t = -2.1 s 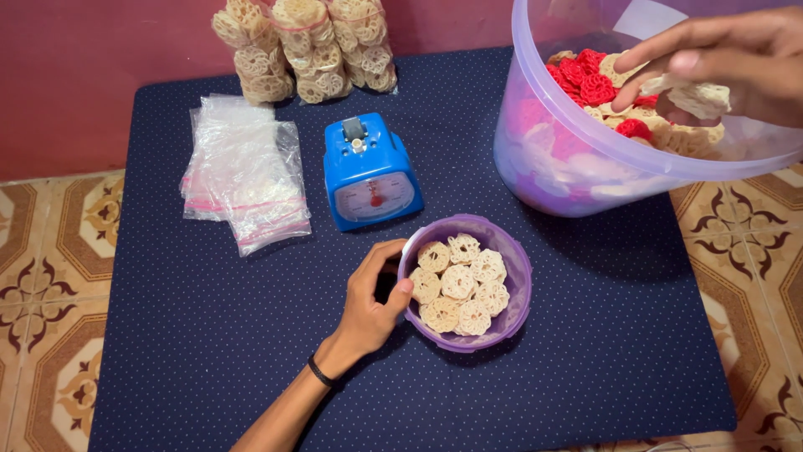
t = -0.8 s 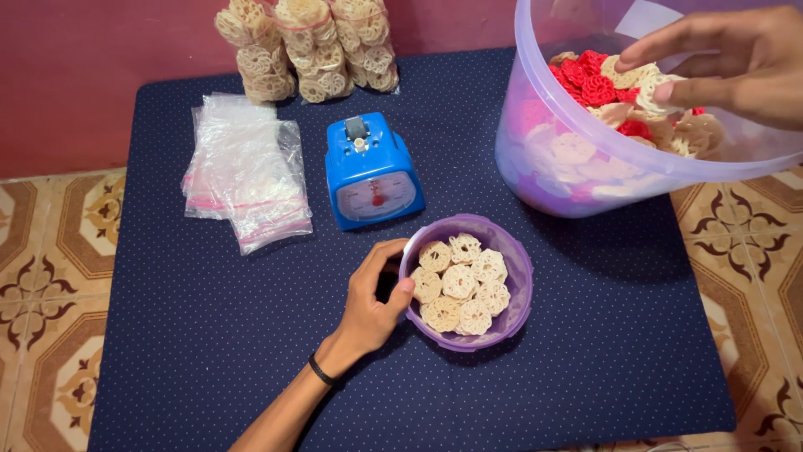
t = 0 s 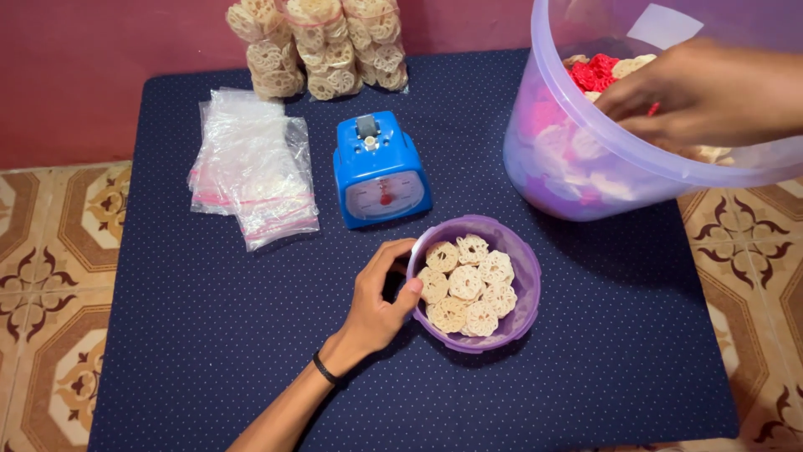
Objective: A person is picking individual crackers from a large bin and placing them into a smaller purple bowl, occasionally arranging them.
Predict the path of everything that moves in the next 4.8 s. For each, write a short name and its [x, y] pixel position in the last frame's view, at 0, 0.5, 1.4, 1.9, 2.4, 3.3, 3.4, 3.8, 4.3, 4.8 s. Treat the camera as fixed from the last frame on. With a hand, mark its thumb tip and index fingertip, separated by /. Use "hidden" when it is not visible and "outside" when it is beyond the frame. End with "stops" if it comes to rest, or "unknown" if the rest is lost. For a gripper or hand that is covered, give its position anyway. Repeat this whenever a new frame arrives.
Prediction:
white lattice cracker stack: [604, 148] [549, 187] [461, 281] stops
right hand: [619, 132]/[588, 137] [571, 192]/[571, 176] [486, 295]/[482, 291] [487, 294]/[476, 289] [615, 194]/[596, 177] [638, 119]/[595, 115] [644, 126]/[601, 125] [626, 138]/[603, 151] [607, 136]/[586, 161] [621, 161]/[582, 163]

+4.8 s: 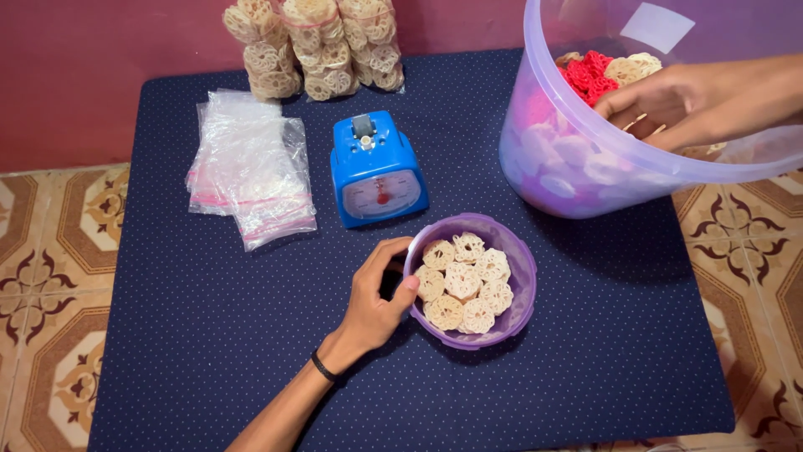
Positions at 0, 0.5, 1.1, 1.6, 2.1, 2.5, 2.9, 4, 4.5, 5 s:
white lattice cracker stack: hidden [640, 105] [638, 112] [636, 114] [630, 115] [620, 122] [614, 120] [667, 29] [467, 246] [469, 250]
right hand: [620, 160]/[581, 163] [624, 132]/[598, 133] [619, 136]/[595, 153] [610, 142]/[600, 160] [617, 143]/[580, 153] [626, 135]/[577, 111] [614, 135]/[591, 143] [648, 83]/[621, 58] [487, 260]/[492, 260] [501, 256]/[494, 261]

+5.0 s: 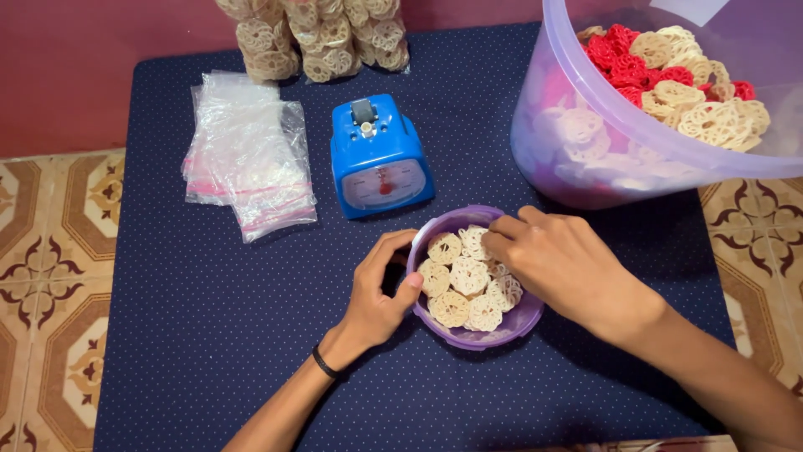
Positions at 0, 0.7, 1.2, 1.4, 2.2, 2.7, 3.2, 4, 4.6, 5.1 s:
beige lattice cracker stack: hidden hidden hidden hidden [674, 115] [696, 84] [694, 81] [592, 186] [495, 259] [496, 260]

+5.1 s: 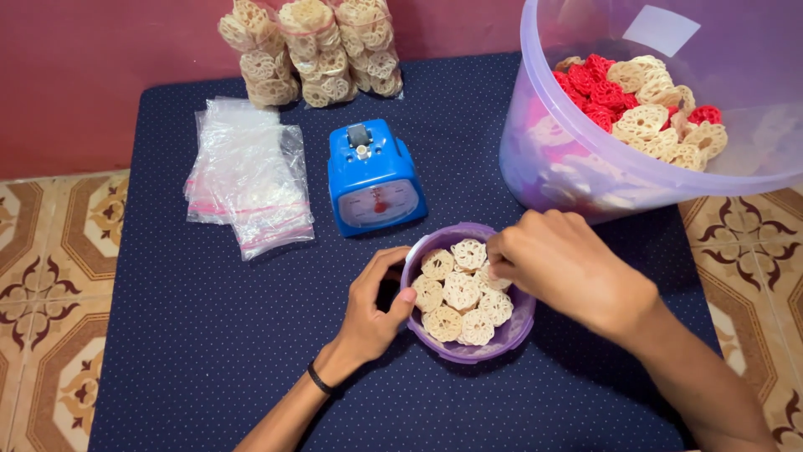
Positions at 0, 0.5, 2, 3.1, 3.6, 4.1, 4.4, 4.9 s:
cream lattice cracker stack: hidden hidden hidden [643, 143] [659, 109] [698, 102] [684, 122] [684, 96]
right hand: [497, 272]/[508, 268] [508, 264]/[510, 262] [665, 128]/[652, 108] [634, 173]/[613, 163] [632, 138]/[614, 106] [628, 116]/[612, 108] [642, 144]/[592, 121] [630, 111]/[628, 105]

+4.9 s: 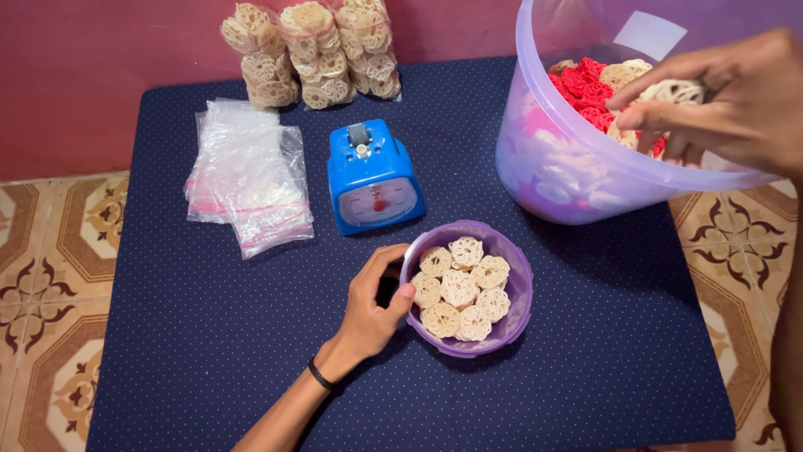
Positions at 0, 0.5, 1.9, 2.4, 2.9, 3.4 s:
cream lattice cracker stack: [671, 95] [731, 48] [494, 300] stops
right hand: [621, 109]/[620, 104] [727, 63]/[674, 18] [516, 282]/[531, 299] [521, 285]/[528, 296] stops

